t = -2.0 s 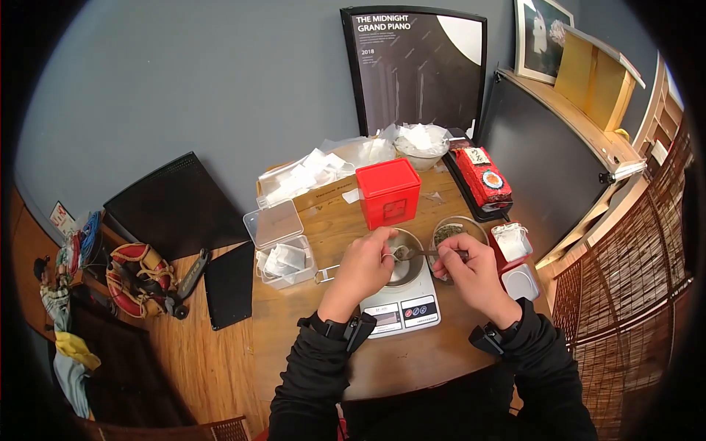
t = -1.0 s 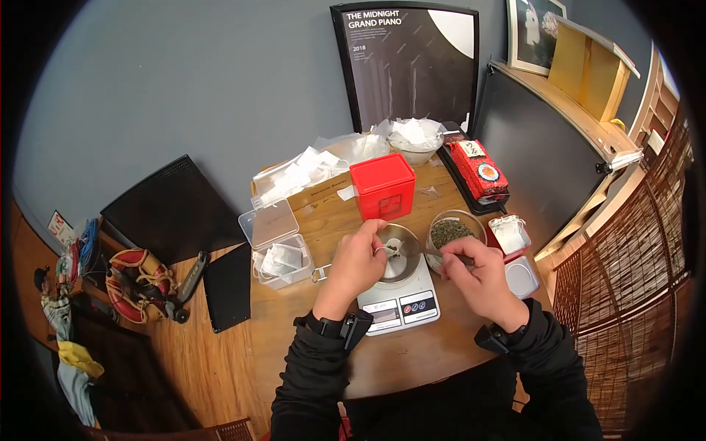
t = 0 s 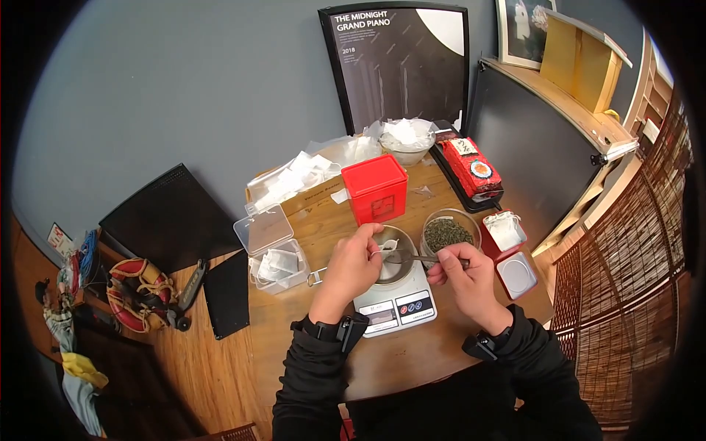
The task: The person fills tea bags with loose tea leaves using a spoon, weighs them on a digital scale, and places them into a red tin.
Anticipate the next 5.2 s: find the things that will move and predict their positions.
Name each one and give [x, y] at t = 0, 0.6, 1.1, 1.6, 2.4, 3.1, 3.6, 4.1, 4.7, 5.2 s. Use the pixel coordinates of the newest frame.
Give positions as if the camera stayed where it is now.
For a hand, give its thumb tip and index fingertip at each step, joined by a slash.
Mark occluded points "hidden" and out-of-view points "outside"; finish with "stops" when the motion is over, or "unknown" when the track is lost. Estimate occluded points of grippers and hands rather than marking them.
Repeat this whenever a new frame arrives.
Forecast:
metal spoon: [420, 258] [429, 253] [427, 254] [440, 247] [477, 237] [473, 246] [474, 247] [476, 248] [480, 242] [441, 260]
left hand: [375, 252]/[380, 231] [376, 254]/[380, 229] [377, 254]/[381, 230] [372, 246]/[370, 220] [371, 249]/[373, 225] [372, 251]/[374, 228] [373, 252]/[376, 229] [374, 253]/[377, 230] [376, 254]/[379, 231] [379, 256]/[384, 234]
right hand: [442, 254]/[437, 258] [452, 247]/[445, 253] [451, 249]/[443, 253] [470, 244]/[461, 247] [487, 244]/[486, 243] [482, 247]/[482, 247] [489, 241]/[480, 245] [494, 239]/[483, 245] [506, 240]/[495, 243] [480, 256]/[467, 260]

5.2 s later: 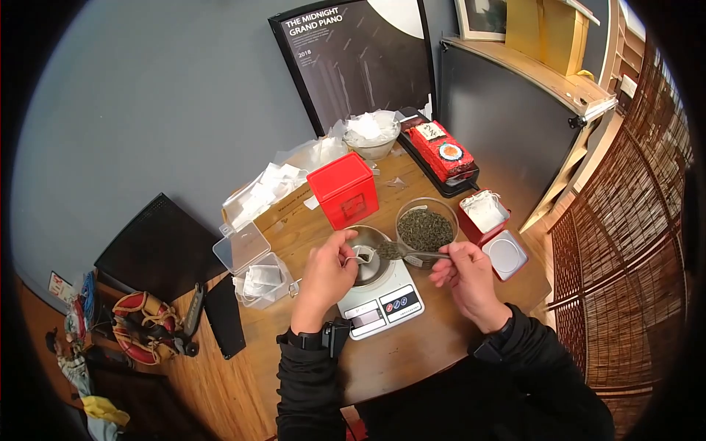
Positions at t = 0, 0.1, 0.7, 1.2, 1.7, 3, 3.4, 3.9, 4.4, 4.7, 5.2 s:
metal spoon: [416, 254] [406, 255] [397, 259] [384, 257] [365, 246] [450, 228] [449, 234] [456, 231] [451, 233] [408, 246] [391, 248]
white drawstring tea bag: [365, 260] [365, 263] [367, 264] [367, 264] [361, 261] [348, 252] [356, 253] [357, 253] [362, 255] [364, 254] [364, 260]
left hand: [351, 259]/[354, 236] [352, 259]/[354, 237] [354, 263]/[360, 241] [355, 262]/[359, 241] [347, 256]/[348, 232] [340, 251]/[335, 226] [346, 254]/[344, 230] [347, 255]/[345, 231] [349, 256]/[349, 232] stops
right hand: [456, 243]/[444, 250] [445, 245]/[433, 252] [415, 248]/[409, 255] [387, 255]/[388, 255] [371, 250]/[378, 248] [458, 231]/[459, 229] [456, 234]/[453, 236] [478, 227]/[471, 230] [484, 230]/[474, 232] [445, 240]/[437, 243] [407, 239]/[404, 244]

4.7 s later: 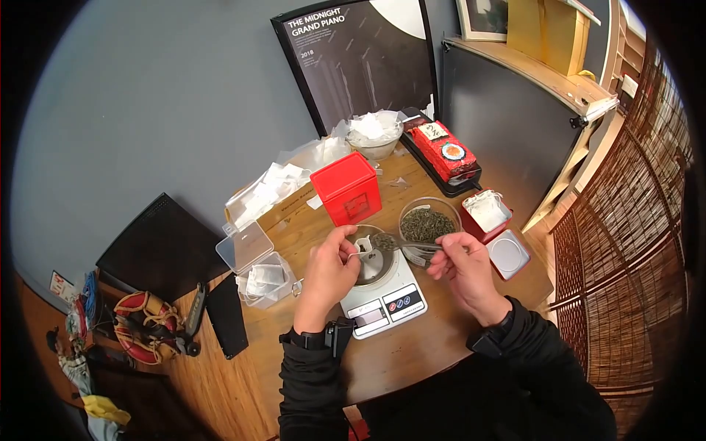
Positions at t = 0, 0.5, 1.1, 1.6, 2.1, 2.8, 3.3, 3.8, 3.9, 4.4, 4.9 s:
metal spoon: [411, 245] [394, 247] [375, 247] [417, 233] [446, 233] [450, 236] [451, 236] stops
white drawstring tea bag: [367, 252] [368, 259] [366, 257] [358, 243] [353, 245] [273, 256] [265, 265] [265, 273] stops
left hand: [353, 255]/[354, 231] [355, 257]/[355, 232] [352, 256]/[352, 231] [344, 246]/[336, 219] [342, 243]/[336, 220] [260, 254]/[256, 239] [258, 263]/[253, 253] [251, 281]/[242, 266] [255, 280]/[245, 266] [296, 270]/[291, 262] [306, 275]/[301, 268]
right hand: [448, 239]/[440, 242] [411, 237]/[407, 243] [384, 251]/[388, 247] [416, 245]/[415, 237] [464, 237]/[460, 236] [461, 246]/[462, 236] [459, 245]/[459, 234] [458, 250]/[461, 237] [458, 253]/[463, 237] [495, 236]/[499, 221] [492, 209]/[491, 201]

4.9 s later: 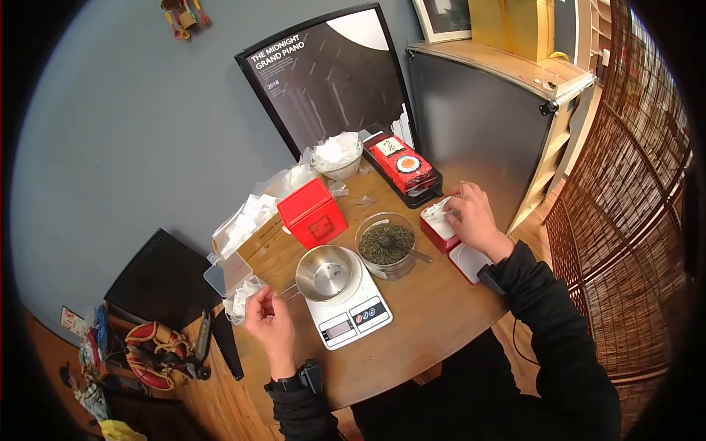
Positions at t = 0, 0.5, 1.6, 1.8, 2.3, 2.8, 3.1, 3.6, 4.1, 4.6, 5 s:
white drawstring tea bag: [441, 214] [440, 213] [443, 207] [440, 205] [437, 197] [444, 195] [458, 221] [453, 363] [412, 381] [392, 372] [379, 363]
left hand: [274, 295]/[269, 290] [281, 298]/[277, 295] [314, 323]/[311, 317] [314, 323]/[309, 316] [310, 323]/[304, 316] [304, 325]/[299, 318] [315, 335]/[309, 328] [390, 367]/[383, 354] [405, 374]/[403, 359] [384, 361]/[382, 358] [371, 363]/[364, 361]
right hand: [451, 216]/[448, 208] [453, 218]/[454, 213] [458, 195]/[457, 190] [455, 193]/[455, 194] [456, 185]/[455, 190] [463, 184]/[461, 188] [478, 206]/[476, 208] [463, 341]/[457, 336] [416, 369]/[410, 355] [398, 361]/[394, 348] [378, 353]/[374, 345]

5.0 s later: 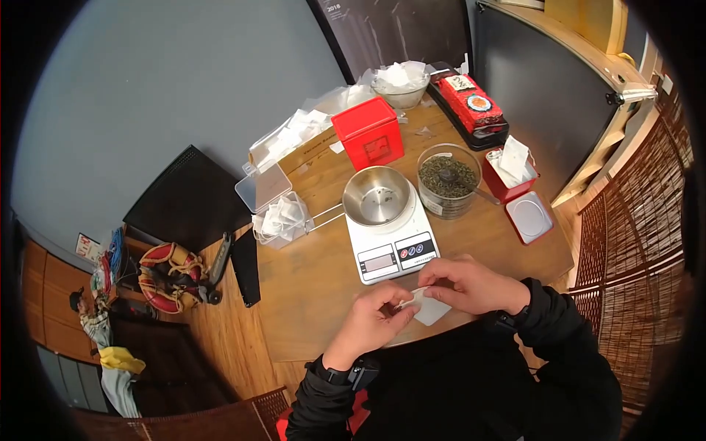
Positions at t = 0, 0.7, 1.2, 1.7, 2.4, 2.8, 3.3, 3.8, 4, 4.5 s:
metal spoon: [472, 189] [472, 189] [472, 189] [472, 189] [479, 180] [475, 183] [474, 184] [478, 178] stops
white drawstring tea bag: [429, 306] [422, 309] [434, 305] [408, 263] [378, 196] stops
left hand: [413, 306]/[407, 302] [417, 301]/[415, 296] [426, 311]/[427, 302] [395, 278]/[398, 272] [368, 203]/[370, 197] [370, 205]/[373, 198] stops
right hand: [428, 295]/[427, 285] [431, 295]/[427, 292] [443, 297]/[442, 293] [454, 271]/[451, 251] [488, 183]/[484, 182] [486, 181]/[483, 184] [492, 174]/[483, 179] [504, 171]/[494, 175] [507, 171]/[496, 175] [510, 170]/[499, 174]

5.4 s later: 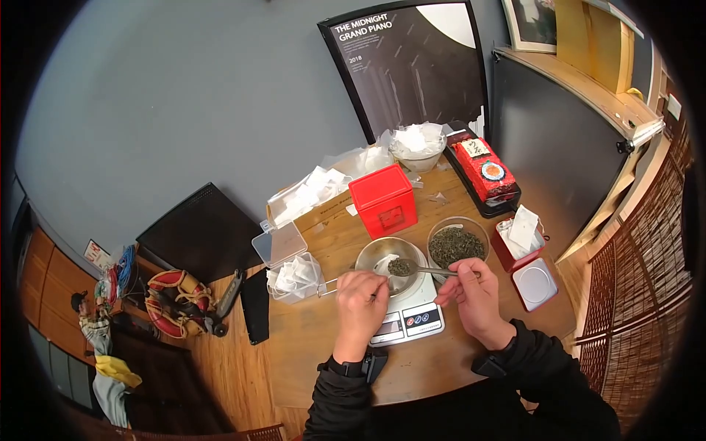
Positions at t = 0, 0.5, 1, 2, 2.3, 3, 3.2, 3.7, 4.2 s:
metal spoon: [428, 270] [423, 273] [420, 269] [415, 273] [413, 275] [423, 278] [424, 278] [424, 274] [419, 276]
white drawstring tea bag: [385, 268] [384, 267] [381, 267] [368, 260] [369, 260] [388, 259] [389, 261] [390, 266] [374, 262]
left hand: [382, 283]/[383, 281] [383, 284]/[386, 282] [383, 281]/[385, 274] [384, 280]/[383, 266] [382, 281]/[380, 266] [387, 280]/[385, 265] [388, 282]/[387, 267] [388, 282]/[384, 264] [391, 283]/[380, 259]
right hand: [463, 265]/[451, 268] [450, 267]/[439, 270] [440, 264]/[431, 267] [431, 277]/[419, 273] [430, 282]/[419, 276] [437, 292]/[430, 282] [434, 287]/[427, 280] [435, 277]/[426, 274] [430, 276]/[420, 274]

